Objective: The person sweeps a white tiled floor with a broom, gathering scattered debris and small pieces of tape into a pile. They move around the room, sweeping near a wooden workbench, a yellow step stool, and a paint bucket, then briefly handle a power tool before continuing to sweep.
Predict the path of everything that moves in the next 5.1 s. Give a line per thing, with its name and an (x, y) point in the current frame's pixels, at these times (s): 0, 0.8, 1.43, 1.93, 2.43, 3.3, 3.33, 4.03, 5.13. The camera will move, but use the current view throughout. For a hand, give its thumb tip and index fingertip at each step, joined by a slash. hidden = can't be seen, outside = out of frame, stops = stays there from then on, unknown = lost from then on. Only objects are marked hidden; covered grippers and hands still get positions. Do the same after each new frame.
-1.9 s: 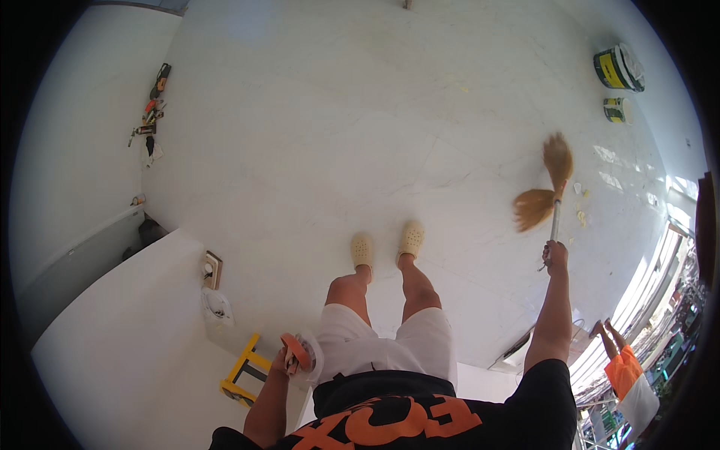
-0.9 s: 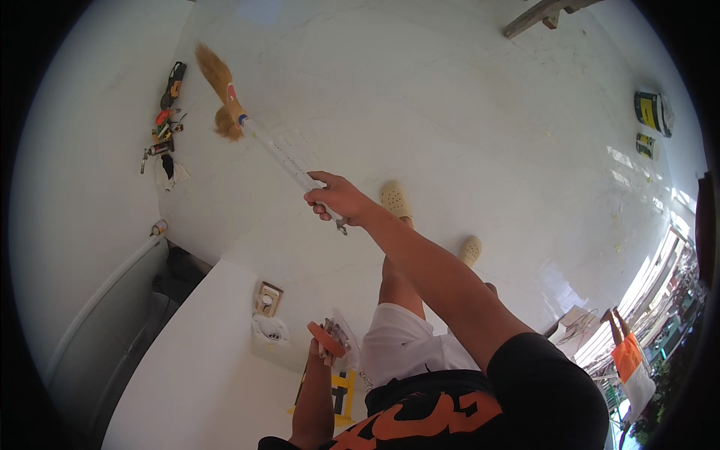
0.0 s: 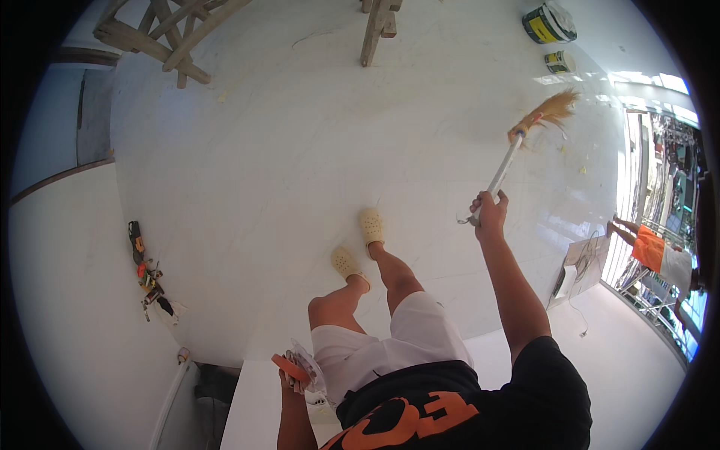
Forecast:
straw broom with white handle: (519, 138) (111, 226) (170, 144) (146, 143) (308, 99) (357, 104) (352, 105) (460, 76) (109, 97)
orange tape roll with plastic and sandpaper bundle: (297, 370) (227, 336) (205, 336) (192, 325) (177, 304) (171, 276) (174, 270) (172, 299) (149, 302)
left hand: (274, 361)/(291, 350) (212, 340)/(221, 327) (194, 335)/(205, 323) (173, 322)/(190, 311) (155, 294)/(182, 286) (153, 255)/(175, 258) (154, 252)/(176, 255) (151, 288)/(177, 282) (141, 311)/(142, 298)
right hand: (480, 196)/(492, 191) (152, 248)/(157, 237) (194, 175)/(205, 170) (172, 216)/(187, 201) (340, 159)/(341, 157) (380, 243)/(381, 227) (383, 237)/(382, 224) (440, 171)/(455, 167) (101, 140)/(117, 127)

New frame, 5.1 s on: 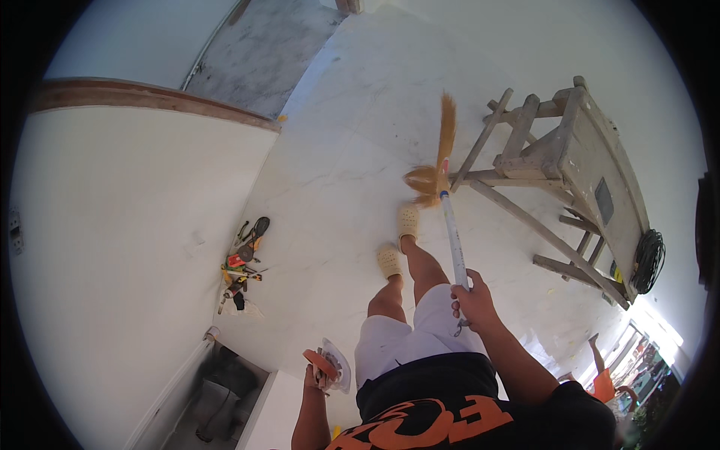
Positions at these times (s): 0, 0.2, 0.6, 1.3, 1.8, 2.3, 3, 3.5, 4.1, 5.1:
straw broom with white handle: (444, 196) (432, 156) (348, 49) (286, 42) (278, 51) (289, 99) (432, 73) (413, 43) (450, 20) outside
orange tape roll with plastic and sandpaper bundle: (326, 366) (312, 352) (280, 301) (242, 273) (242, 255) (235, 237) (252, 215) (252, 176) (253, 110) (238, 137)
left hand: (301, 363)/(317, 359) (288, 346)/(302, 336) (254, 289)/(278, 280) (219, 264)/(246, 260) (221, 248)/(240, 241) (212, 234)/(229, 224) (229, 194)/(256, 194) (235, 152)/(257, 152) (234, 95)/(262, 100) (221, 123)/(247, 125)
right hand: (454, 290)/(459, 276) (424, 195)/(424, 196) (394, 121)/(400, 113) (298, 65)/(300, 67) (335, 100)/(344, 90) (327, 136)/(332, 131) (459, 163)/(467, 162) (402, 72)/(403, 77) (444, 60)/(461, 65) (294, 18)/(304, 22)

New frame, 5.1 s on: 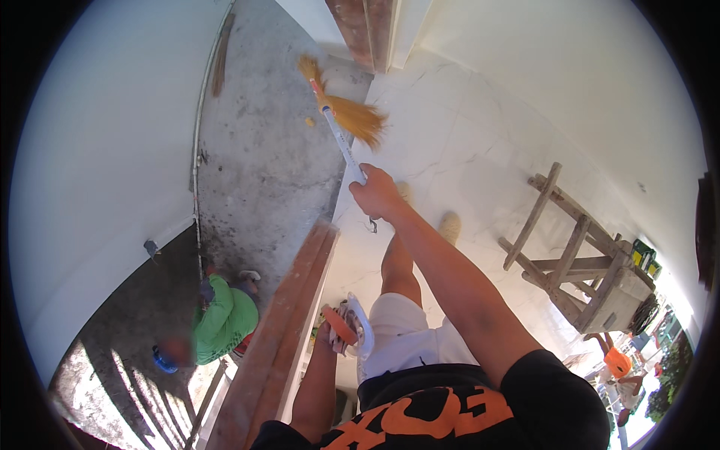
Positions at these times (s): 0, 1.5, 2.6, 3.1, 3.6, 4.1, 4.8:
straw broom with white handle: (326, 111) (427, 154) (531, 220) (610, 191) (502, 131) (370, 158) (528, 319)
orange tape roll with plastic and sandpaper bundle: (345, 326) (333, 300) (377, 317) (371, 283) (365, 243) (353, 275) (488, 316)
left hand: (320, 315)/(342, 303) (320, 279)/(341, 280) (384, 282)/(396, 283) (436, 209)/(435, 217) (418, 192)/(418, 205) (405, 202)/(406, 212) (499, 312)/(497, 305)
right hand: (355, 186)/(361, 171) (460, 291)/(462, 265) (505, 250)/(499, 249) (570, 194)/(571, 197) (459, 152)/(469, 151) (392, 199)/(391, 192) (472, 361)/(471, 354)

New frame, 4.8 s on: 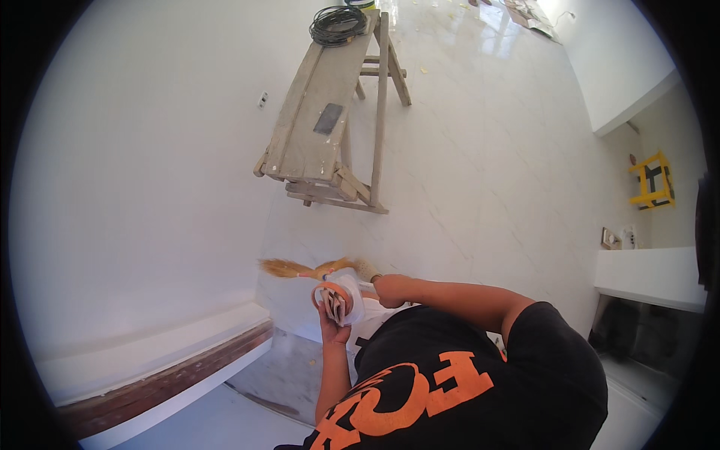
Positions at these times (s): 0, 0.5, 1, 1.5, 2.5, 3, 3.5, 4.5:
straw broom with white handle: (321, 272) (291, 262) (417, 203) (439, 144) (384, 110) (399, 86) (410, 93) (449, 91)
orange tape roll with plastic and sandpaper bundle: (336, 299) (320, 271) (316, 256) (387, 219) (465, 137) (477, 139) (474, 139) (445, 94)
left hand: (317, 304)/(330, 291) (300, 272)/(313, 263) (293, 255)/(305, 243) (363, 223)/(387, 206) (454, 135)/(464, 139) (466, 140)/(470, 140) (462, 138)/(469, 141) (432, 91)/(442, 94)
right hand: (386, 299)/(388, 296) (359, 274)/(357, 273) (486, 202)/(482, 204) (491, 128)/(490, 134) (413, 114)/(412, 119) (454, 105)/(449, 109) (431, 109)/(431, 113) (494, 93)/(491, 99)

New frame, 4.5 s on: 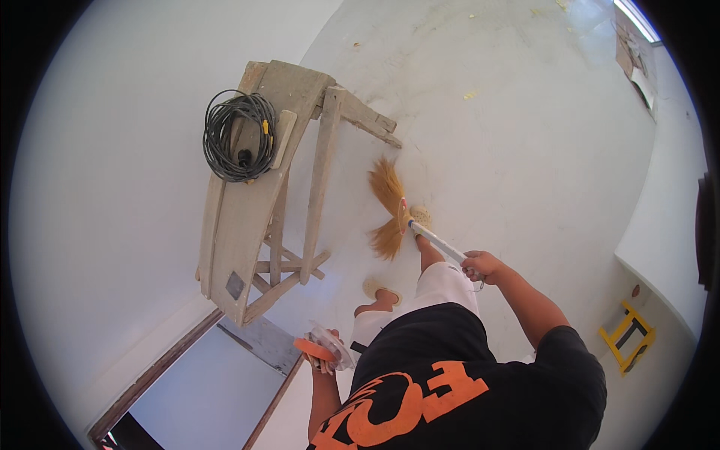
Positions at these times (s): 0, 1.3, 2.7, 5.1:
straw broom with white handle: (412, 224) (491, 200) (374, 69) (236, 129)
orange tape roll with plastic and sandpaper bundle: (321, 348) (332, 245) (423, 237) (398, 78)
left hand: (300, 355)/(325, 336) (308, 223)/(332, 225) (391, 248)/(401, 221) (384, 98)/(390, 85)
right hand: (462, 265)/(458, 262) (489, 213)/(492, 214) (424, 77)/(429, 81) (260, 109)/(266, 108)

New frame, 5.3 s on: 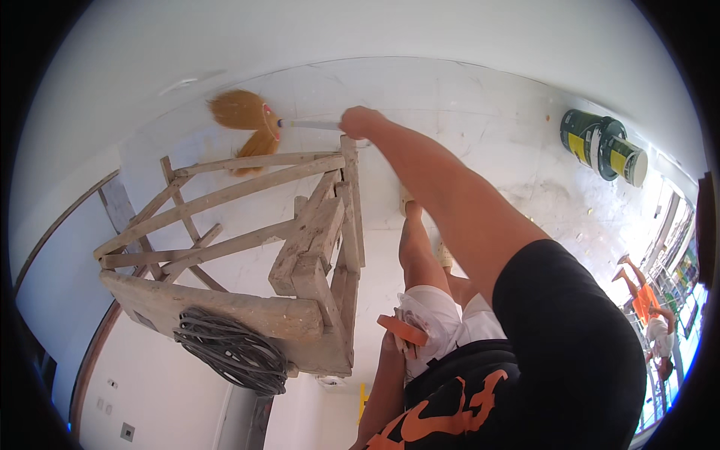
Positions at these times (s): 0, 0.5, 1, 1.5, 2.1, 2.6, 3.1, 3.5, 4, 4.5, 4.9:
straw broom with white handle: (280, 124) (538, 187) (552, 214) (574, 191) (604, 259) (552, 256) (647, 298) (643, 346) (542, 447) outside outside
orange tape roll with plastic and sandpaper bundle: (406, 331) (408, 302) (432, 309) (440, 363) (496, 310) (543, 309) (644, 245) hidden hidden outside outside
large dark green paint bucket: (588, 141) (588, 141) (588, 141) (588, 141) (588, 141) (588, 141) (588, 141) (588, 141) hidden outside outside
small white bucket with yellow-green label: (628, 162) (628, 162) (628, 162) (628, 162) (628, 162) (628, 162) (628, 162) (628, 162) (670, 328) (543, 435) outside
left hand: (381, 326)/(404, 312) (379, 308)/(408, 290) (413, 309)/(431, 298) (433, 376)/(436, 372) (499, 315)/(500, 309) (554, 318)/(550, 301) (657, 237)/(645, 235) unknown
right hand: (346, 129)/(350, 131) (552, 247)/(552, 249) (527, 304)/(526, 292) (555, 218)/(550, 216) (560, 312)/(558, 302) (535, 292)/(530, 291) (601, 332)/(597, 332) (594, 397)/(589, 399) outside outside outside

